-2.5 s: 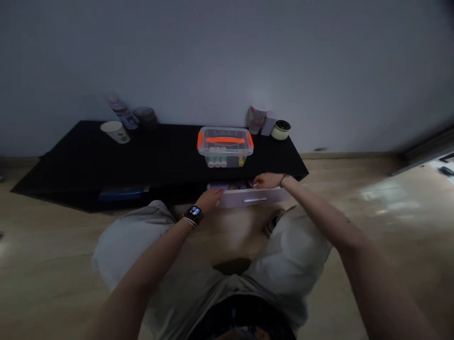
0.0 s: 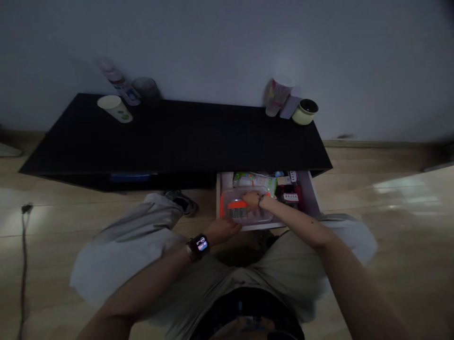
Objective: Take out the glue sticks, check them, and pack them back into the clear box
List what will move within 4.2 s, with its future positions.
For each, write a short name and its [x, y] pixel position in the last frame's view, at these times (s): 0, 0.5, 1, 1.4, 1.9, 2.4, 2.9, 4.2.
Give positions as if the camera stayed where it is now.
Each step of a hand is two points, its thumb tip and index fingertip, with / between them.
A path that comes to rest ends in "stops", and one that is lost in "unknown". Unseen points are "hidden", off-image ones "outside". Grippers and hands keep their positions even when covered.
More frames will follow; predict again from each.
white drawer: [270, 206] [270, 207] [270, 205] [268, 194] [273, 185] stops
clear box with orange latches: hidden hidden [245, 203] [245, 193] hidden hidden hidden hidden
clear lid with orange handle: hidden hidden [245, 199] [246, 187] hidden hidden hidden hidden
left hand: [234, 231]/[236, 231] [235, 232]/[237, 228] [235, 225]/[239, 214] [234, 202]/[239, 184] [232, 183]/[234, 164] [229, 176]/[234, 164] [226, 173]/[233, 165] [183, 91]/[184, 71]

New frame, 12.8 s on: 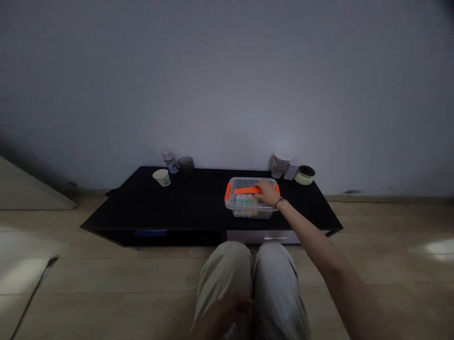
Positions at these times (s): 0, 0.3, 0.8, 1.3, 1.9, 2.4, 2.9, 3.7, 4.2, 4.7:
clear box with orange latches: [252, 203] [249, 199] [250, 197] [249, 195] [248, 197] [251, 198] [248, 193] [247, 193] [245, 189] [234, 184]
clear lid with orange handle: [252, 193] [249, 189] [250, 189] [249, 187] [249, 188] [253, 187] [285, 166] [299, 201] [299, 197] [299, 197]
green glue stick: hidden hidden hidden hidden hidden hidden [254, 197] [254, 197] [254, 200] [270, 178]
left hand: [240, 327]/[250, 307] [227, 257]/[232, 248] [226, 194]/[221, 187] [226, 196]/[226, 188] [227, 194]/[225, 189] [224, 194]/[227, 195] [229, 195]/[224, 197] [222, 197]/[221, 200] [242, 211]/[247, 203] [224, 203]/[231, 198]
right hand: [255, 195]/[253, 188] [253, 193]/[249, 188] [271, 189]/[274, 191] [277, 183]/[277, 181] [244, 192]/[251, 190] [245, 191]/[252, 190] [278, 159]/[273, 167] [292, 190]/[293, 189] [249, 199]/[248, 195] [265, 171]/[262, 172]

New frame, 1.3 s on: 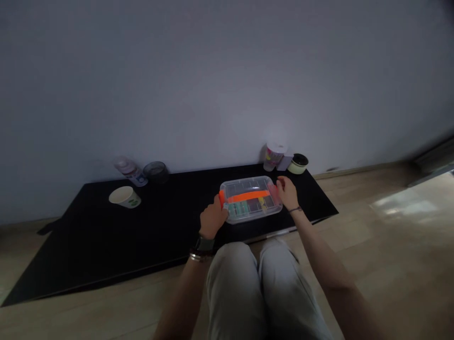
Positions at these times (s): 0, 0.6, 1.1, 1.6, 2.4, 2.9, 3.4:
clear box with orange latches: [250, 203] [249, 206] [251, 205] [247, 200] [245, 199] [246, 199] [230, 193]
clear lid with orange handle: [250, 196] [250, 197] [256, 197] [299, 173] [302, 198] [306, 199] [306, 199]
green glue stick: hidden hidden hidden [252, 200] [252, 200] [253, 202] [275, 184]
left hand: [223, 208]/[218, 197] [223, 207]/[218, 199] [218, 205]/[222, 205] [225, 206]/[219, 209] [217, 210]/[215, 211] [246, 225]/[249, 214] [221, 218]/[228, 210]
right hand: [277, 182]/[275, 179] [243, 200]/[249, 194] [244, 198]/[249, 193] [283, 159]/[275, 168] [291, 186]/[291, 183] [246, 203]/[244, 197] [269, 177]/[263, 176]

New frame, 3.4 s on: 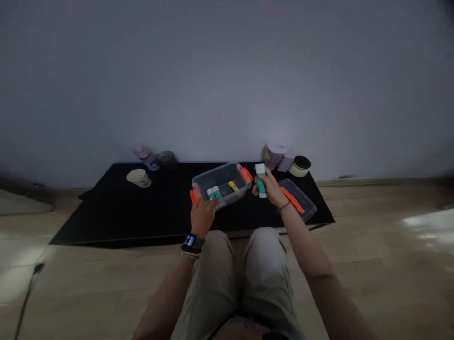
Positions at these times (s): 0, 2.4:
green glue stick: [261, 182] [260, 199]
white glue stick cap: [260, 169] [254, 196]
left hand: [211, 207]/[219, 201] [231, 234]/[228, 220]
right hand: [255, 175]/[252, 173] [257, 206]/[260, 203]

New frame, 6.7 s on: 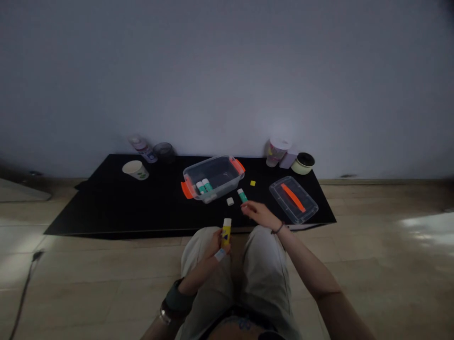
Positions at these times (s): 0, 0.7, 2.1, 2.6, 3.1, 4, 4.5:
green glue stick: [207, 186] [207, 186] [232, 175] [247, 243] [224, 261] [251, 200] [250, 192]
yellow glue stick: [226, 234] [266, 194] [261, 194] [261, 194] [261, 194] [261, 194] hidden
white glue stick cap: hidden hidden [241, 164] [261, 230] [297, 193] [253, 188] hidden
left hand: [230, 244]/[229, 230] [199, 200]/[202, 195] [213, 205]/[210, 191] [252, 246]/[255, 234] [223, 254]/[230, 259] [242, 247]/[240, 225] [219, 254]/[223, 242]
right hand: [244, 207]/[245, 199] [262, 189]/[267, 185] [230, 175]/[238, 161] [249, 227]/[257, 232] [279, 191]/[283, 191] [243, 203]/[249, 200] [248, 189]/[251, 186]

